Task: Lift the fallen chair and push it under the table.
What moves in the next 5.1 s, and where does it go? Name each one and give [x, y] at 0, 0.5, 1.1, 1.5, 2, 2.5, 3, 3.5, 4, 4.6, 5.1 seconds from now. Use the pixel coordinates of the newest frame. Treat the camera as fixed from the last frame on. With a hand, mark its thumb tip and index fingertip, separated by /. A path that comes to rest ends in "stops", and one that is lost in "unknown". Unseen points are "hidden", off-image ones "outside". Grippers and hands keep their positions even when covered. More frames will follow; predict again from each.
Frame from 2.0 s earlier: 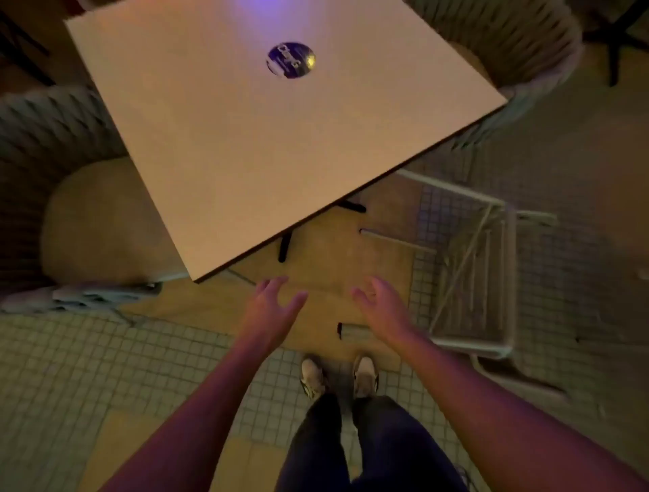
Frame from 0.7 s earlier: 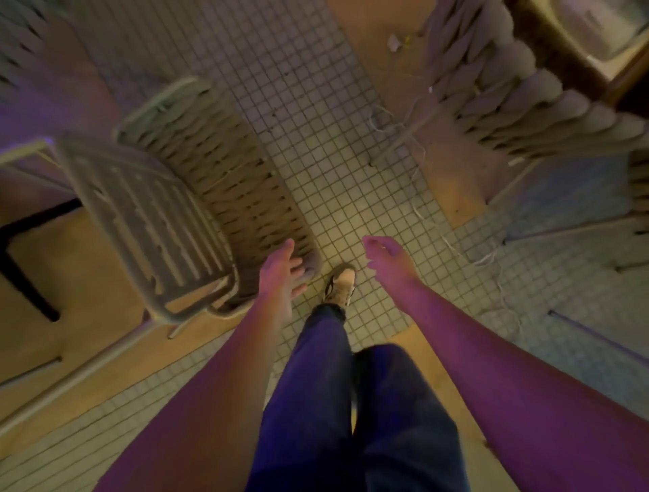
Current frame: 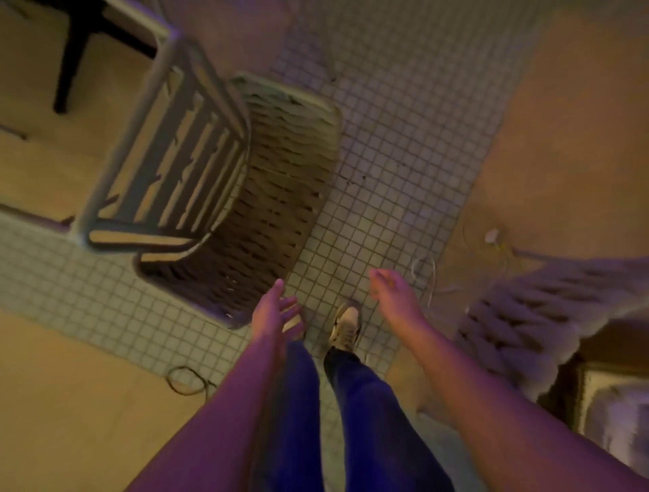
woven chair with bare slatted seat: [208, 183] [208, 183] [208, 183] [208, 183] [230, 209] [205, 202] [79, 187] outside outside outside outside
left hand: [282, 284]/[288, 288] [277, 276]/[284, 277] [289, 262]/[294, 264] [290, 270]/[294, 272] [282, 261]/[281, 265] [261, 271]/[259, 277] [185, 310]/[191, 319] [60, 286]/[66, 301] outside outside outside
right hand: [371, 269]/[370, 273] [327, 222]/[327, 226] [313, 219]/[313, 225] [306, 217]/[307, 221] [306, 205]/[307, 207] [300, 203]/[300, 211] [264, 216]/[284, 227] [202, 158]/[233, 140] [137, 88]/[174, 69] [128, 176]/[166, 164] [87, 195]/[145, 179]

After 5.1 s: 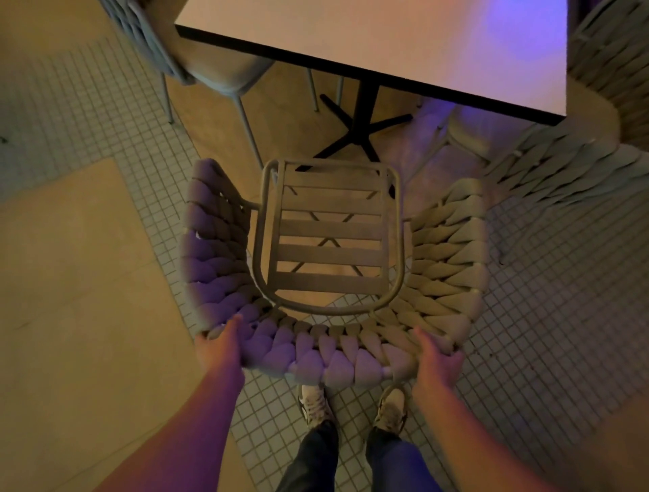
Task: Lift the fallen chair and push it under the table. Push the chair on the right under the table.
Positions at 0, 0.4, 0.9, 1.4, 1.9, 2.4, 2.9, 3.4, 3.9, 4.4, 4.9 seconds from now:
woven chair with bare slatted seat: [330, 269] [328, 270] [314, 256] [302, 249] [316, 238] [317, 241] [317, 244] [321, 226] stops
left hand: [240, 313]/[220, 321] [211, 236]/[197, 228] [192, 212]/[180, 198] [198, 168]/[184, 167] [212, 154]/[197, 152] [215, 156]/[199, 157] [221, 157]/[198, 148] [344, 160]/[328, 144] [576, 196]/[556, 197] outside outside
right hand: [417, 328]/[445, 332] [460, 251]/[484, 232] [442, 241]/[473, 223] [429, 240]/[463, 228] [442, 224]/[475, 212] [444, 226]/[477, 213] [444, 225]/[477, 213] [484, 213]/[509, 205] outside outside outside

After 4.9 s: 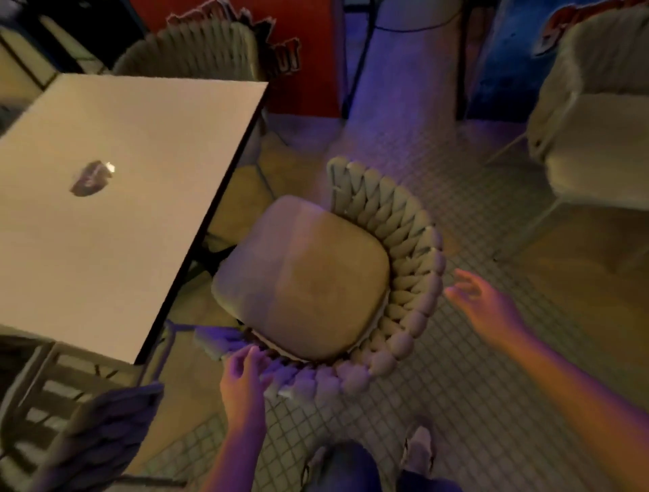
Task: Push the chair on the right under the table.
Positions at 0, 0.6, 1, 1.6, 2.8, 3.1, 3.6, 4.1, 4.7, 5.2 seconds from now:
woven chair with seat cushion: [324, 284] [324, 284] [324, 284] [322, 274] [326, 250] [328, 252] [331, 250] [332, 252] [330, 251] [361, 267]
left hand: [254, 352]/[257, 349] [233, 355]/[221, 358] [233, 342]/[200, 355] [242, 345]/[212, 358] [258, 318]/[230, 339] [249, 320]/[228, 330] [250, 320]/[234, 327] [250, 323]/[233, 328] [249, 320]/[236, 323] [214, 370]/[210, 382]
right hand: [443, 291]/[449, 275] [391, 203]/[393, 184] [363, 183]/[355, 165] [364, 180]/[343, 156] [341, 155]/[316, 137] [339, 152]/[319, 135] [338, 148]/[319, 135] [340, 149]/[320, 135] [338, 150]/[319, 135] [290, 229]/[284, 220]

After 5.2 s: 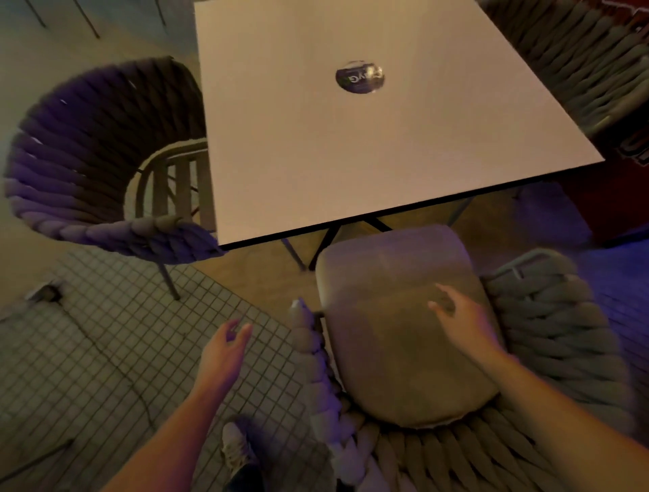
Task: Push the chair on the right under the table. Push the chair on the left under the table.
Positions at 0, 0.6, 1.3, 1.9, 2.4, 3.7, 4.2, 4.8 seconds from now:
woven chair with seat cushion: hidden [287, 3] [287, 3] [287, 3] [287, 3] [287, 3] outside outside
left hand: [249, 320]/[240, 315] outside outside outside outside outside unknown
right hand: [429, 307]/[435, 288] [50, 222]/[83, 207] outside/[0, 56] outside/[91, 5] outside outside unknown

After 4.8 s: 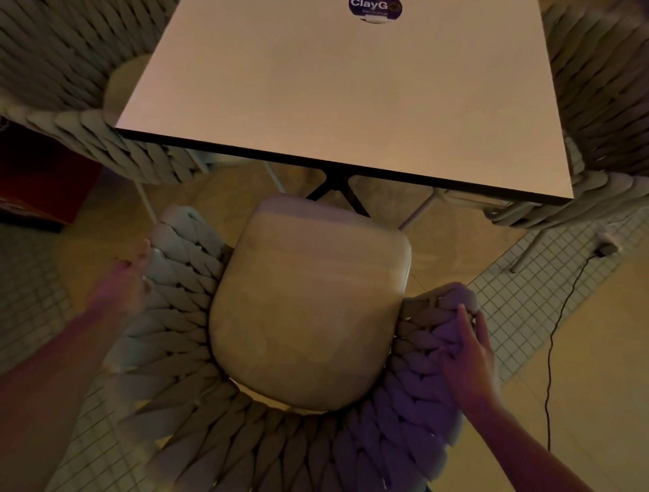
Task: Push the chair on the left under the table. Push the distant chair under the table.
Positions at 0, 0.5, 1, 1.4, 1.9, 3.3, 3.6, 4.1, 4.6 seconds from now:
woven chair with seat cushion: [302, 333] [314, 323] [322, 316] [319, 316] [316, 320] [328, 305] stops
left hand: [149, 282]/[145, 241] [162, 289]/[153, 255] [180, 285]/[168, 246] [180, 283]/[168, 245] [174, 283]/[161, 244] outside outside outside outside
right hand: [445, 350]/[464, 304] [456, 320]/[469, 272] [466, 308]/[477, 261] [470, 308]/[477, 261] [463, 315]/[474, 267] [81, 478]/[119, 414] outside outside outside

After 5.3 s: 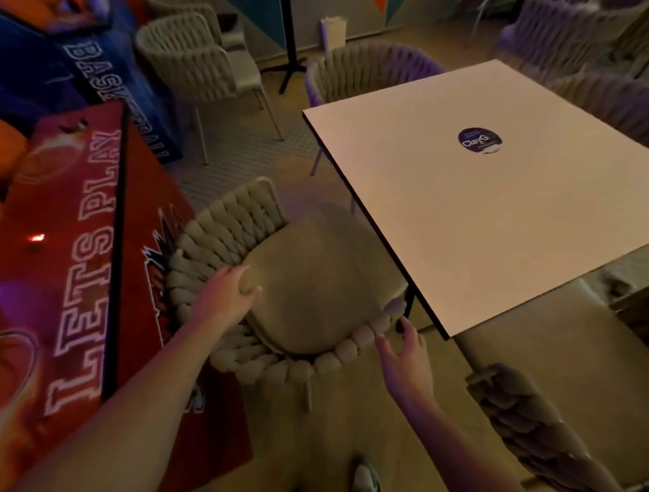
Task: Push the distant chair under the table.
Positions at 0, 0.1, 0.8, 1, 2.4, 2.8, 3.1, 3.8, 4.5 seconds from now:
woven chair with seat cushion: [304, 289] [304, 289] [304, 289] [296, 272] [291, 256] [291, 259] stops
left hand: [261, 284]/[246, 262] [255, 267]/[242, 247] [240, 212]/[237, 195] [233, 211]/[237, 191] [237, 189]/[250, 166] [236, 190]/[250, 166] [238, 189]/[252, 166] [239, 188]/[252, 165] [242, 195]/[246, 171]
right hand: [379, 330]/[402, 313] [372, 321]/[396, 303] [366, 315]/[390, 295] [370, 316]/[390, 297] [328, 302]/[356, 298] [331, 314]/[355, 299] [328, 311]/[354, 305] [321, 323]/[351, 305] [329, 313]/[358, 300]

